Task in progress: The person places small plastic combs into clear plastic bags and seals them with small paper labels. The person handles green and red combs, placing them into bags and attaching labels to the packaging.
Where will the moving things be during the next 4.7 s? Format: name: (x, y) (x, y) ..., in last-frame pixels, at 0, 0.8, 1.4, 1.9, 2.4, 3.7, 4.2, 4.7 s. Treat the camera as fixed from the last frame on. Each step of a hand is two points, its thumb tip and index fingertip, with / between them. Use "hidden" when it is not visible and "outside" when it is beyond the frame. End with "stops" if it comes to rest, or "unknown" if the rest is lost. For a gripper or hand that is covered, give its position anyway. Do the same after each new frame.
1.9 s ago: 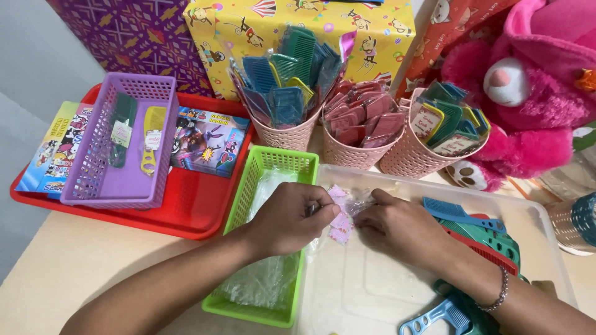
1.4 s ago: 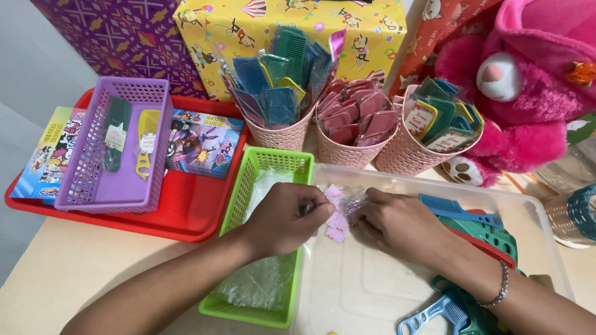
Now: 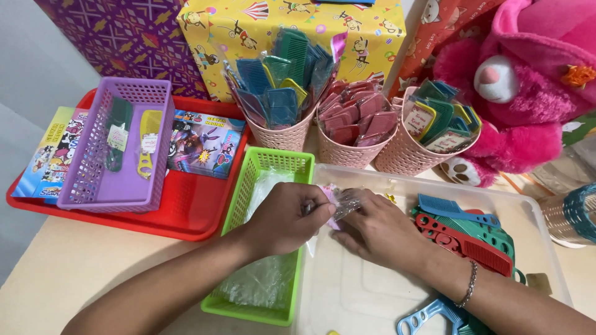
clear plastic bag: (319, 231) (319, 230) (319, 232) (320, 232) (321, 231) (329, 213) (329, 231) (328, 236)
small pink paper label: hidden hidden hidden hidden hidden (361, 212) (353, 217) (352, 223)
left hand: (327, 205)/(327, 219) (329, 205)/(327, 219) (329, 206)/(329, 220) (329, 207)/(329, 221) (328, 208)/(328, 221) (329, 197)/(326, 214) (341, 215)/(337, 232) (346, 224)/(342, 233)
right hand: (334, 237)/(344, 224) (337, 237)/(344, 223) (341, 234)/(345, 223) (341, 226)/(346, 220) (342, 223)/(349, 216) (367, 219)/(368, 187) (355, 219)/(358, 214) (352, 229)/(357, 227)

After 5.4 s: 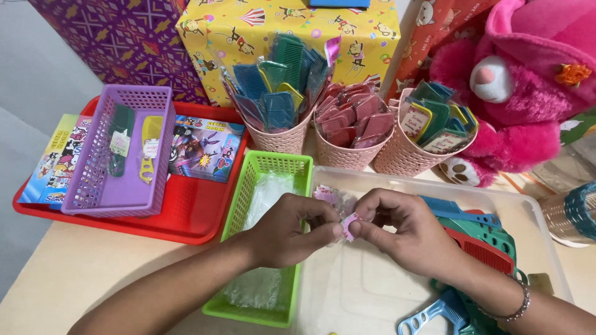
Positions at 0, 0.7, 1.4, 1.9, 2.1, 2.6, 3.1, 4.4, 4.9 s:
clear plastic bag: (328, 242) (321, 237) (321, 242) (321, 250) (319, 247) (317, 251) (317, 251) (316, 254) (315, 257)
small pink paper label: (349, 225) (346, 209) (352, 216) (348, 220) (347, 212) (351, 212) (350, 216) stops
left hand: (341, 229)/(336, 243) (332, 206)/(327, 227) (333, 221)/(316, 237) (341, 231)/(336, 234) (338, 219)/(327, 228) (336, 218)/(326, 238) (337, 219)/(326, 236) (338, 217)/(326, 231) (336, 214)/(325, 227)
right hand: (350, 228)/(356, 225) (351, 228)/(363, 232) (362, 221)/(370, 221) (359, 219)/(356, 217) (358, 219)/(362, 219) (359, 218)/(365, 220) (359, 218)/(363, 220) (354, 221)/(356, 223) (355, 228)/(352, 225)

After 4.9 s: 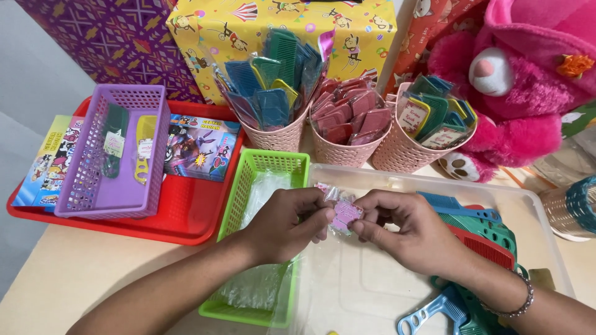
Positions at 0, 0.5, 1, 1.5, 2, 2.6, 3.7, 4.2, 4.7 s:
small pink paper label: (346, 215) (343, 222) (354, 210) (356, 214) (355, 219) (361, 224) (365, 212) (362, 208) (369, 206)
left hand: (333, 212)/(322, 225) (337, 218)/(329, 227) (333, 214)/(331, 225) (329, 213)/(331, 217) (331, 214)/(334, 219) (333, 214)/(330, 228) (331, 208)/(326, 224) (329, 211)/(336, 210) (331, 205)/(328, 218)
right hand: (352, 226)/(350, 223) (348, 236)/(347, 222) (361, 226)/(360, 224) (366, 227)/(367, 221) (366, 227)/(365, 217) (373, 221)/(371, 219) (375, 217)/(376, 214) (368, 212)/(369, 206) (373, 206)/(380, 198)

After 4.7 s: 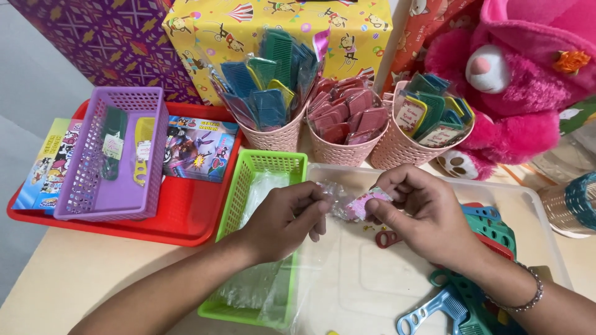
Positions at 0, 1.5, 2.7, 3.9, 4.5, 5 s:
clear plastic bag: (300, 259) (296, 256) (281, 265) (284, 261) (286, 261) (291, 256)
small pink paper label: (367, 205) (368, 198) (351, 208) (333, 220) (337, 212) (342, 210)
left hand: (329, 205)/(326, 218) (331, 209)/(337, 214) (336, 217)/(333, 223) (336, 216)/(333, 225) (330, 219)/(333, 224) (334, 225)/(332, 229)
right hand: (370, 205)/(378, 197) (375, 200)/(380, 176) (362, 209)/(361, 188) (347, 224)/(348, 220) (356, 221)/(355, 210) (364, 203)/(359, 197)

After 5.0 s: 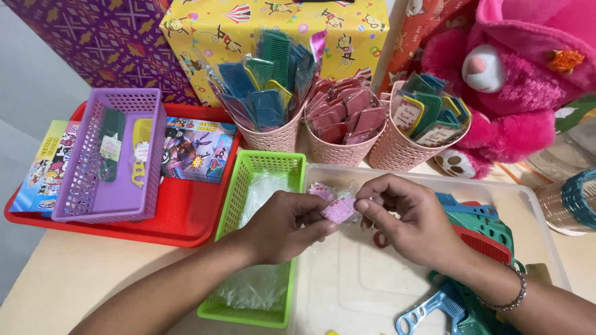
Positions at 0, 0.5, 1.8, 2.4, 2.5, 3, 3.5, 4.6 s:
clear plastic bag: (289, 256) (288, 256) (317, 227) (421, 239) (438, 243) (444, 234) (440, 240) (385, 219)
small pink paper label: (340, 209) (339, 211) (338, 208) (410, 242) (426, 245) (433, 235) (430, 241) (384, 217)
red plastic comb: (480, 242) (480, 242) (480, 242) (480, 242) (480, 242) (533, 238) (533, 236) (567, 263)
left hand: (332, 225)/(330, 228) (332, 220)/(326, 233) (330, 210)/(326, 224) (396, 238)/(385, 253) (414, 242)/(397, 253) (420, 231)/(403, 244) (418, 237)/(403, 249) (380, 216)/(362, 232)
right hand: (361, 202)/(356, 197) (357, 209)/(355, 203) (373, 194)/(371, 190) (435, 240)/(417, 204) (435, 253)/(417, 202) (464, 225)/(471, 217) (463, 241)/(470, 209) (474, 218)/(487, 225)

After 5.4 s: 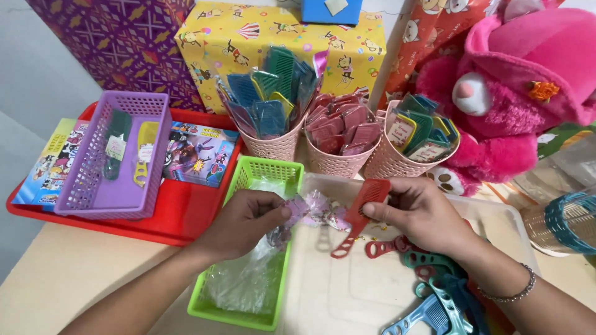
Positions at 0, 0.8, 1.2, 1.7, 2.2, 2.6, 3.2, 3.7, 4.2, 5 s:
clear plastic bag: (275, 237) (289, 233) (288, 237) (299, 241) (278, 244) (280, 244) (283, 238) (287, 238) (290, 234) (290, 232)
small pink paper label: (295, 209) (309, 209) (307, 214) (304, 222) (301, 217) (300, 212) (298, 206) (307, 204) (307, 204) (296, 208)
red plastic comb: (361, 216) (352, 195) (351, 203) (343, 213) (338, 210) (342, 211) (345, 205) (345, 224) (343, 220) (345, 212)
left hand: (288, 210)/(289, 220) (305, 210)/(305, 222) (306, 208)/(292, 229) (311, 217)/(297, 238) (295, 201)/(294, 216) (298, 205)/(297, 218) (294, 194)/(301, 215) (304, 211)/(301, 220) stops
right hand: (361, 210)/(355, 198) (355, 186)/(350, 220) (345, 219)/(337, 182) (337, 233)/(341, 186) (353, 228)/(355, 220) (357, 227)/(362, 219) (356, 225)/(361, 221) (361, 230)/(366, 212) (357, 229)/(363, 208) (359, 222)/(352, 205)

